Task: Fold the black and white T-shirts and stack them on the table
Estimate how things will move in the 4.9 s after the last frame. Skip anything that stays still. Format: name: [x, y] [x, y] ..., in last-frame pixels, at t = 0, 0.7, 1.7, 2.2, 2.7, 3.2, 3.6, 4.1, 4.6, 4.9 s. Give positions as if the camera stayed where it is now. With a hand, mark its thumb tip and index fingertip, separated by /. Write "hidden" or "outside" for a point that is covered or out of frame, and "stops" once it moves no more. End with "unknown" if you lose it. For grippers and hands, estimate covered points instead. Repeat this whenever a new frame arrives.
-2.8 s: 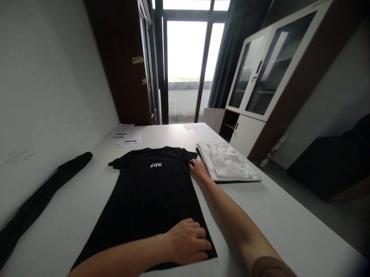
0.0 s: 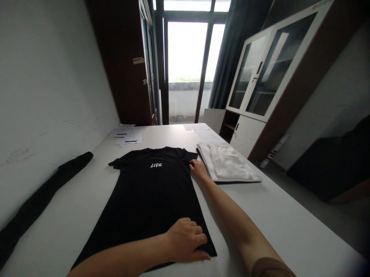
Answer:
left hand: [210, 263]/[200, 244] [200, 252]/[200, 245] [203, 254]/[210, 248] [203, 249]/[205, 244] [205, 260]/[207, 248] [202, 255]/[208, 248] [203, 256]/[208, 248] [205, 260]/[209, 248] [202, 256]/[209, 248] [202, 254]/[208, 247]

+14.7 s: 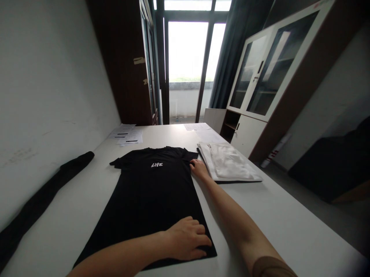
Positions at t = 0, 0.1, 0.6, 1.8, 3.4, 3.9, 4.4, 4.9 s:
black printed T-shirt: [155, 199] [155, 199] [155, 199] [155, 198] [155, 201] [157, 201] [156, 201] [147, 202]
left hand: [207, 260]/[210, 246] [207, 260]/[210, 246] [207, 259]/[209, 246] [212, 257]/[214, 248] [207, 253]/[202, 252] [208, 256]/[207, 252] [196, 246]/[200, 244] [157, 250]/[164, 249]
right hand: [191, 165]/[190, 162] [191, 165]/[190, 162] [191, 164]/[190, 162] [192, 159]/[195, 155] unknown

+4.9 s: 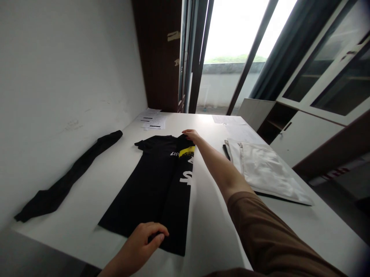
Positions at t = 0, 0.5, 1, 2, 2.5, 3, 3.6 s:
left hand: [164, 236]/[170, 237] [160, 231]/[165, 234] [164, 219]/[169, 212] [155, 233]/[162, 221] [189, 240]/[192, 232] [194, 247]/[199, 241] [197, 231]/[206, 213]
right hand: [184, 134]/[183, 133] [180, 134]/[178, 134] [172, 147]/[173, 144] [194, 141]/[192, 138] [194, 139]/[192, 139] [193, 139]/[193, 138] [183, 147]/[186, 142]

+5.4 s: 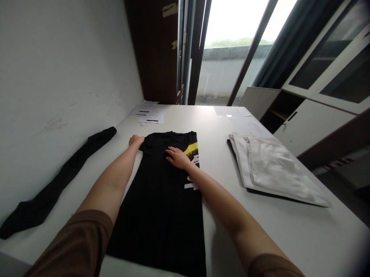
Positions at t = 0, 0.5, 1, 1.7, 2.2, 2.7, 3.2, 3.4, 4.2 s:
black printed T-shirt: [164, 195] [165, 196] [168, 198] [169, 199] [175, 201] [180, 199] [181, 197] [183, 199] [185, 198]
right hand: [167, 159]/[165, 151] [171, 153]/[168, 151] [189, 140]/[188, 137] [176, 147]/[174, 146] [181, 137]/[177, 132] [196, 141]/[194, 138] [187, 137]/[187, 135] [175, 137]/[175, 133] [172, 132]/[169, 133]

